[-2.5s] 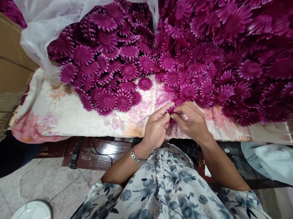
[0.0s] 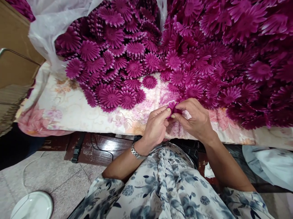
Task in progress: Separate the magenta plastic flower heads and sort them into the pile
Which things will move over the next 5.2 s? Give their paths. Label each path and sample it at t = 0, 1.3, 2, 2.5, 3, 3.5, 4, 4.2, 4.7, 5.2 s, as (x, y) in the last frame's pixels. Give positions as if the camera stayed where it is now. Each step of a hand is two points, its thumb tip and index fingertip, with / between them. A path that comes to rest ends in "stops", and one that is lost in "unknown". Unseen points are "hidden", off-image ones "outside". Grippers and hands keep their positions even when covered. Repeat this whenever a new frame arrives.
stack of magenta plastic flower heads: (173, 108) (175, 110) (177, 112) (180, 113) (178, 112) (180, 113) (178, 113) (177, 110) (173, 114) (169, 108)
left hand: (173, 108)/(170, 114) (177, 109)/(177, 107) (177, 111)/(175, 108) (179, 111)/(177, 110) (176, 110)/(176, 107) (182, 112)/(180, 117) (178, 111)/(172, 117) (173, 109)/(169, 109) (176, 109)/(175, 113) (168, 108)/(166, 109)
right hand: (175, 114)/(176, 112) (244, 73)/(247, 59) (273, 127)/outside unknown

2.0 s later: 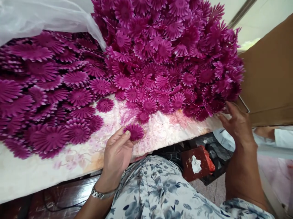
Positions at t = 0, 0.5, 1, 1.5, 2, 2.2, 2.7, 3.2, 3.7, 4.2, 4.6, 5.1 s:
stack of magenta plastic flower heads: (134, 132) (137, 132) (134, 131) (136, 132) (133, 133) (133, 129) (129, 135) (123, 131) (122, 133) (122, 132) (117, 132) (120, 133)
left hand: (133, 130)/(132, 128) (135, 130)/(134, 129) (131, 130)/(132, 127) (136, 131)/(136, 136) (132, 131)/(130, 138) (129, 130)/(126, 131) (127, 131)/(131, 133) (121, 132)/(120, 133) (120, 131)/(121, 128) (120, 132)/(122, 136) (117, 132)/(116, 140) (116, 132)/(119, 141)

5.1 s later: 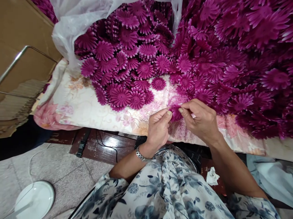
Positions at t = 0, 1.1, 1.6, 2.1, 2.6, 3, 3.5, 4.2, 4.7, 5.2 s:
stack of magenta plastic flower heads: (176, 113) (174, 109) (177, 110) (178, 111) (172, 112) (176, 113) (174, 114) (175, 113) (169, 109) (172, 113)
left hand: (177, 110)/(172, 119) (175, 110)/(168, 121) (173, 112)/(174, 103) (178, 116)/(177, 117) (174, 112)/(169, 111) (178, 116)/(176, 111) (176, 112)/(176, 110) (176, 115)/(177, 109) (170, 111)/(168, 109) (172, 112)/(170, 110)
right hand: (183, 107)/(182, 110) (202, 84)/(198, 88) (173, 115)/(173, 105) (178, 115)/(175, 105) (176, 118)/(177, 116) (177, 115)/(179, 116) (215, 71)/(218, 57) (179, 112)/(179, 114) (216, 64)/(216, 62) (174, 113)/(176, 115)

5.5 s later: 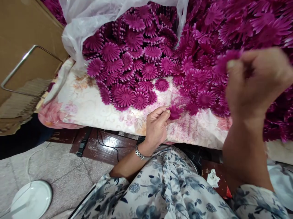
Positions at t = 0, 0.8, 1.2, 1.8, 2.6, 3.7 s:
left hand: (173, 110)/(170, 110) (178, 112)/(176, 109) (176, 111)/(173, 114) (174, 109)/(172, 109) (162, 111)/(168, 110) (168, 107)/(169, 103)
right hand: (222, 68)/(225, 69) (181, 112)/(179, 115) (180, 115)/(176, 117) (188, 103)/(186, 97) (175, 74)/(177, 75) (183, 86)/(182, 91)

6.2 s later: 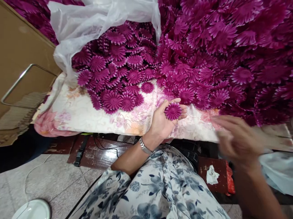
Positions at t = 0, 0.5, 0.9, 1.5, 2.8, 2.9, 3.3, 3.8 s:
small stack of magenta plastic flower heads: (173, 111) (164, 111) (165, 107) hidden hidden hidden hidden hidden
left hand: (169, 101)/(181, 100) (159, 100)/(168, 104) (162, 101)/(169, 103) (158, 93)/(169, 104) (164, 96)/(178, 87) unknown
right hand: (205, 132)/(202, 121) (166, 135)/(163, 117) (159, 137)/(159, 114) (179, 120)/(172, 110) (172, 119)/(167, 91) (176, 109)/(169, 83) (170, 124)/(168, 95) (171, 115)/(165, 98)

